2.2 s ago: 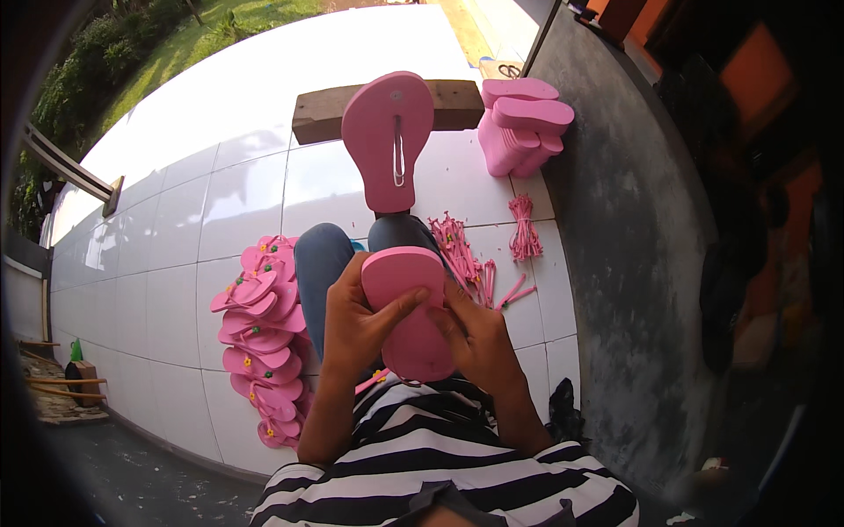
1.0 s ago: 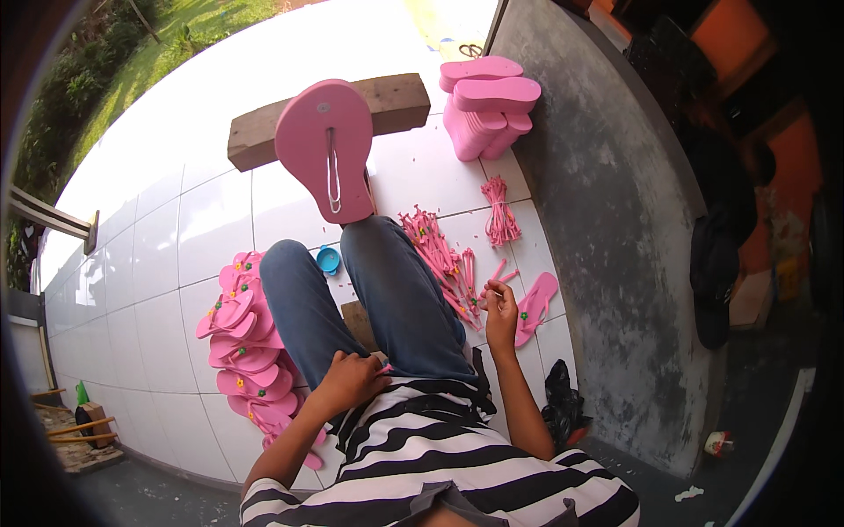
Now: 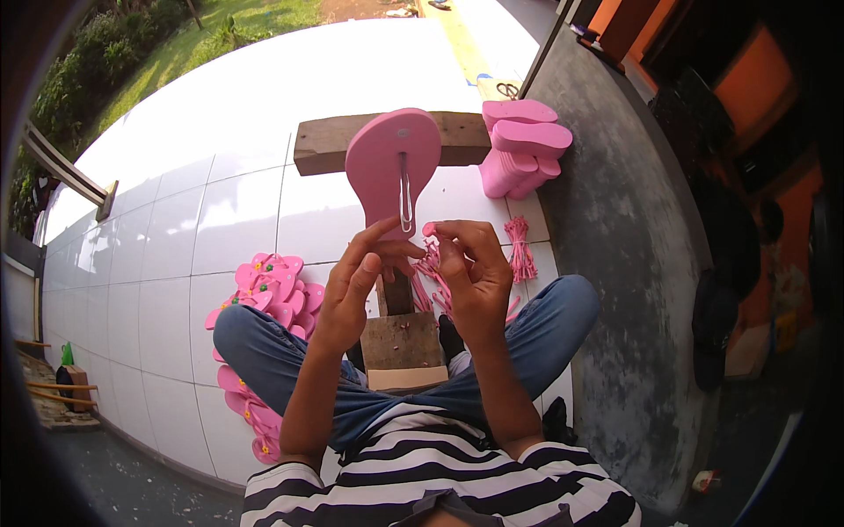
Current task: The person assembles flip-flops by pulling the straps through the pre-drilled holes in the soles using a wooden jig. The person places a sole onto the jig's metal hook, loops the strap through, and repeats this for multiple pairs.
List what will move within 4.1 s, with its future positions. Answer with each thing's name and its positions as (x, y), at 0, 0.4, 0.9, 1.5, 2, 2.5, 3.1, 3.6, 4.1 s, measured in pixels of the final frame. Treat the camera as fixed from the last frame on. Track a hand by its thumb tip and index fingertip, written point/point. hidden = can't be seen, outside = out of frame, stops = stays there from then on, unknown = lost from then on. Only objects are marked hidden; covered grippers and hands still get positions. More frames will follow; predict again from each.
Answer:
pink flip-flop sole: (393, 169) (393, 169) (395, 170) (402, 194) (401, 219) (416, 321) (394, 273) (419, 282) (435, 250)
pink strap with yellow flower: (425, 244) (419, 240) (417, 222) (432, 224) (435, 303) (438, 371) (395, 331) hidden hidden
left hand: (373, 256)/(396, 221) (371, 117)/(362, 102) (406, 134)/(396, 123) (408, 182)/(403, 160) (386, 195)/(381, 172) (416, 301)/(402, 280) (376, 285)/(354, 263) (402, 297)/(383, 262) (405, 252)/(393, 230)
right hand: (436, 246)/(434, 225) (421, 239)/(426, 223) (424, 229)/(423, 214) (443, 212)/(461, 173) (398, 200)/(398, 190) (424, 326)/(454, 284) (431, 292)/(385, 299) (421, 289)/(433, 262) (425, 259)/(443, 224)

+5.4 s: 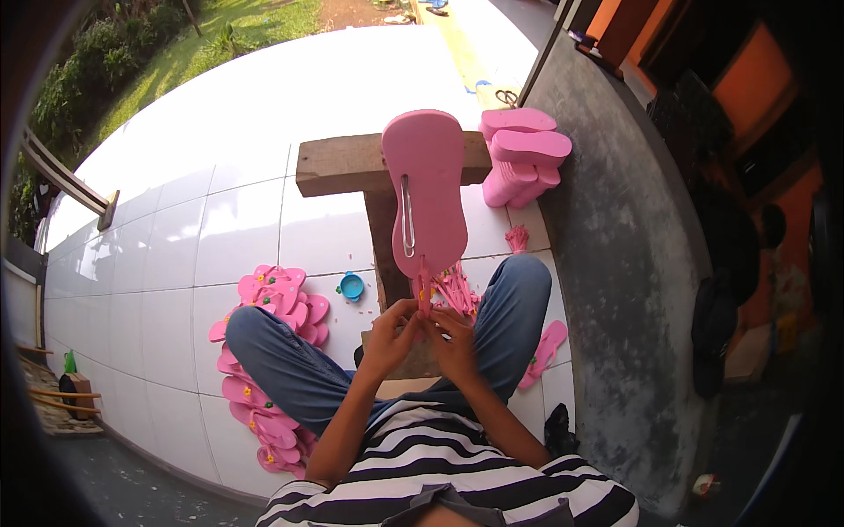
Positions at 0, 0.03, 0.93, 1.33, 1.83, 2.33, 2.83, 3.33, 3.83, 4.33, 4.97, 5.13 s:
pink flip-flop sole: (426, 191) (426, 191) (426, 191) (426, 191) (426, 191) (424, 185) (431, 183) (426, 182) (434, 216) (418, 238) (407, 345) (393, 333)
pink strap with yellow flower: (425, 296) (424, 297) (417, 277) (418, 294) (429, 304) (418, 295) (421, 282) (415, 248) (410, 292) (385, 356) (416, 400) (402, 386)
left hand: (421, 316)/(423, 303) (420, 318)/(421, 305) (349, 298)/(344, 290) (423, 314)/(381, 244) (426, 310)/(391, 239) (396, 138)/(381, 127) (410, 166)/(395, 157) (407, 164)/(399, 152) (413, 207)/(413, 191) (415, 203)/(427, 198) (403, 310)/(402, 309) (392, 313)/(384, 306)
right hand: (422, 320)/(423, 310) (423, 322)/(424, 313) (487, 302)/(483, 295) (425, 306)/(419, 278) (435, 303)/(427, 292) (421, 258)/(424, 239) (424, 258)/(429, 245) (416, 245)/(419, 231) (455, 222)/(486, 171) (407, 229)/(400, 208) (400, 348)/(416, 335) (384, 345)/(397, 344)

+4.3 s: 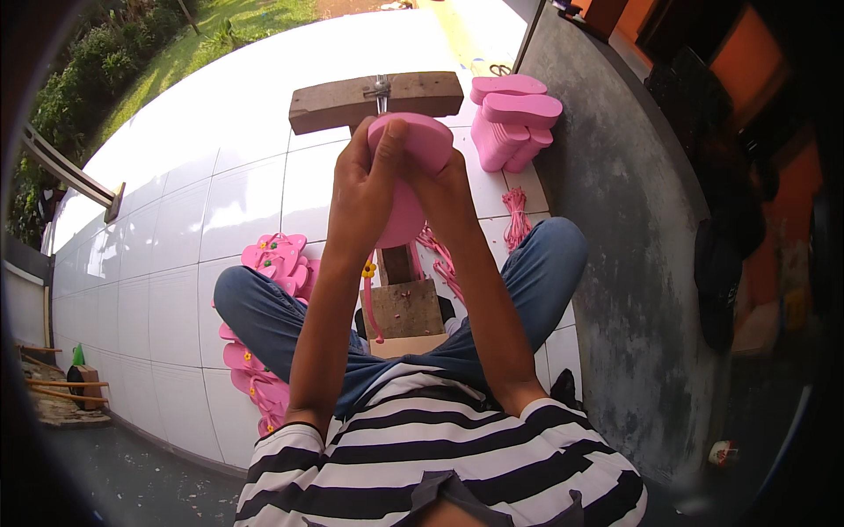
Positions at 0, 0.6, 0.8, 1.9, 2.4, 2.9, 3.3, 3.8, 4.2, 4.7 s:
pink flip-flop sole: (405, 174) (403, 296) (390, 286) (374, 186) (373, 117) stops
pink strap with yellow flower: (371, 283) (411, 353) (398, 340) hidden (364, 225) (370, 279) (397, 239) (386, 226) (392, 222) (388, 219)
left hand: (392, 122)/(408, 129) (397, 258)/(398, 260) (387, 264)/(380, 259) (403, 209)/(353, 174) (381, 106)/(345, 65) (397, 154)/(382, 125) (389, 206)/(384, 187) (385, 165)/(381, 148) (393, 168)/(386, 158) (392, 193)/(372, 174)
right hand: (390, 158)/(385, 142) (396, 299)/(411, 286) (380, 299)/(393, 298) (410, 203)/(420, 178) (398, 131)/(417, 136) (363, 301)/(356, 311) (416, 271)/(412, 265) (414, 279)/(408, 272) (425, 268)/(420, 262) (421, 269)/(420, 260)

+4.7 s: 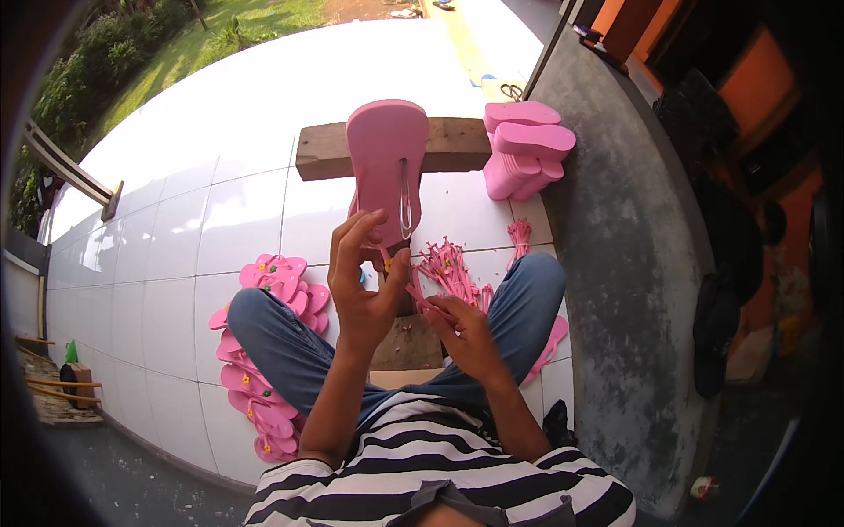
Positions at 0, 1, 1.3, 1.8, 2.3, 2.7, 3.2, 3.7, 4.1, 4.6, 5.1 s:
pink flip-flop sole: (386, 174) (386, 174) (386, 174) (384, 193) (389, 218) (409, 420) (401, 372) (391, 342) (394, 312) (356, 308) (352, 294)
pink strap with yellow flower: (397, 267) (412, 261) (406, 272) (400, 262) (404, 283) hidden hidden hidden (414, 312) (345, 291) (346, 288)
left hand: (405, 248)/(384, 228) (411, 276)/(408, 266) (330, 177)/(319, 144) (383, 148)/(380, 140) (391, 197)/(379, 178) (399, 335)/(366, 313) (405, 400)/(389, 389) (390, 324)/(369, 309) (338, 292)/(337, 277) (362, 371)/(359, 345) (382, 341)/(377, 317)
right hand: (428, 315)/(426, 303) (413, 251)/(417, 241) (434, 231)/(414, 234) (429, 213)/(410, 220) (424, 191)/(399, 175) (432, 335)/(417, 307) (415, 369)/(411, 332) (408, 344)/(412, 300) (454, 317)/(445, 315) (537, 338)/(569, 346) (518, 362)/(545, 361)

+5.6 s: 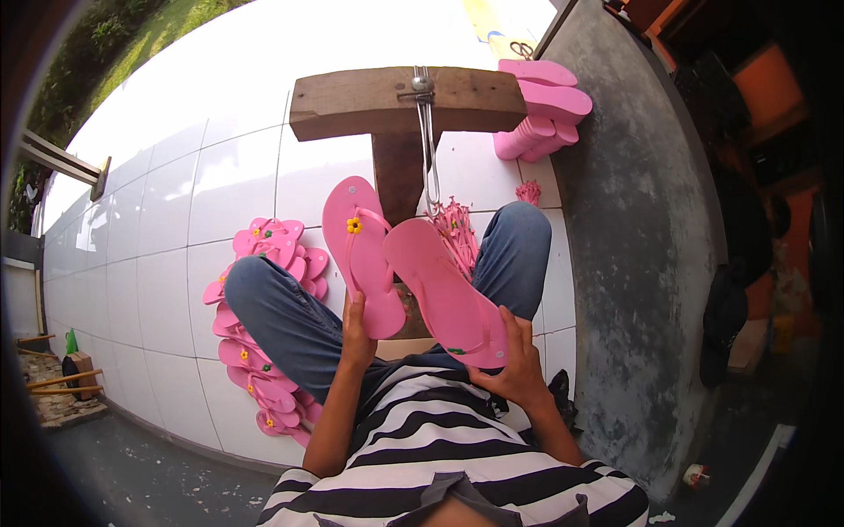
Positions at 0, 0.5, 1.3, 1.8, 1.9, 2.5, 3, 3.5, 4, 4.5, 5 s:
pink flip-flop with green flower: (446, 292) (363, 279) (218, 313) (243, 339) (243, 338) (236, 337) stops
pink flip-flop sole: (363, 257) (376, 279) (231, 315) (251, 332) (252, 331) (244, 329) stops
pink strap with yellow flower: (360, 240) (366, 256) (206, 319) (233, 340) stops
pink flip-flop sole: (538, 71) (538, 71) (538, 71) (538, 71) (538, 71) (538, 71) (538, 71) (532, 70) (544, 59) (597, 150) (475, 246)
left hand: (355, 296)/(374, 282) (363, 329)/(371, 302) (256, 340)/(248, 324) (258, 345)/(262, 342) (261, 348)/(262, 349) (318, 219)/(312, 187) (378, 57)/(360, 76) (368, 57)/(351, 85) (368, 54)/(352, 84) (363, 64)/(355, 48) (450, 310)/(406, 192)
right hand: (471, 365)/(504, 305) (390, 356)/(416, 279) (354, 355)/(355, 277) (444, 299)/(444, 270) (457, 291)/(455, 268) (462, 258)/(455, 249) (514, 127)/(524, 123) (498, 75)/(517, 61) (524, 55)/(531, 57) (549, 247)/(579, 234) (444, 355)/(440, 352)

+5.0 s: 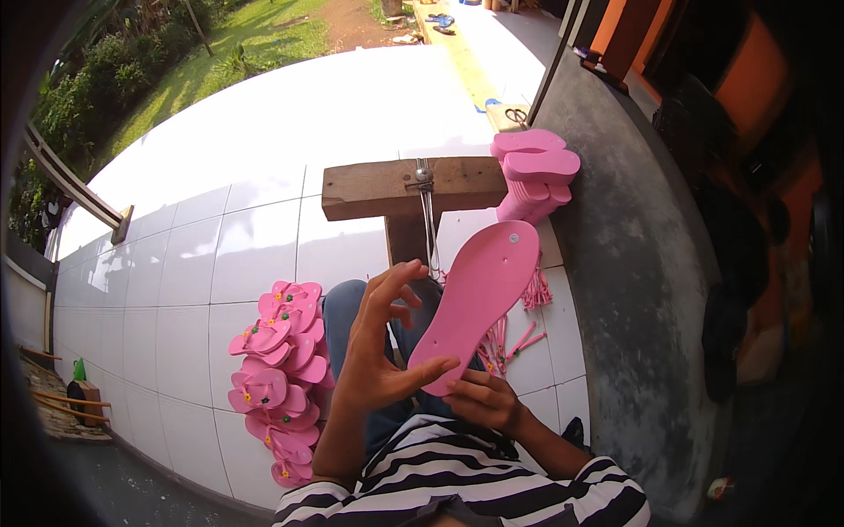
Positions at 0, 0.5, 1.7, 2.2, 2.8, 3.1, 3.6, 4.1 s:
pink flip-flop sole: (475, 306) (419, 319) (419, 215) (419, 212) (416, 230) (424, 233) (415, 216) (415, 216)
pink flip-flop sole: (541, 163) (541, 163) (541, 163) (541, 163) (543, 164) (541, 162) (572, 225) (428, 326)
left hand: (450, 353)/(410, 262) (419, 348)/(403, 321) (418, 221)/(370, 181) (435, 180)/(405, 146) (448, 175)/(402, 172) (455, 177)/(409, 172) (395, 186)/(392, 146) (420, 343)/(417, 318)
right hand: (453, 403)/(449, 399) (471, 382)/(490, 344) (443, 232)/(467, 214) (496, 224)/(487, 241) (510, 178)/(522, 156) (533, 163)/(537, 149) (503, 333)/(508, 336) (454, 369)/(484, 333)

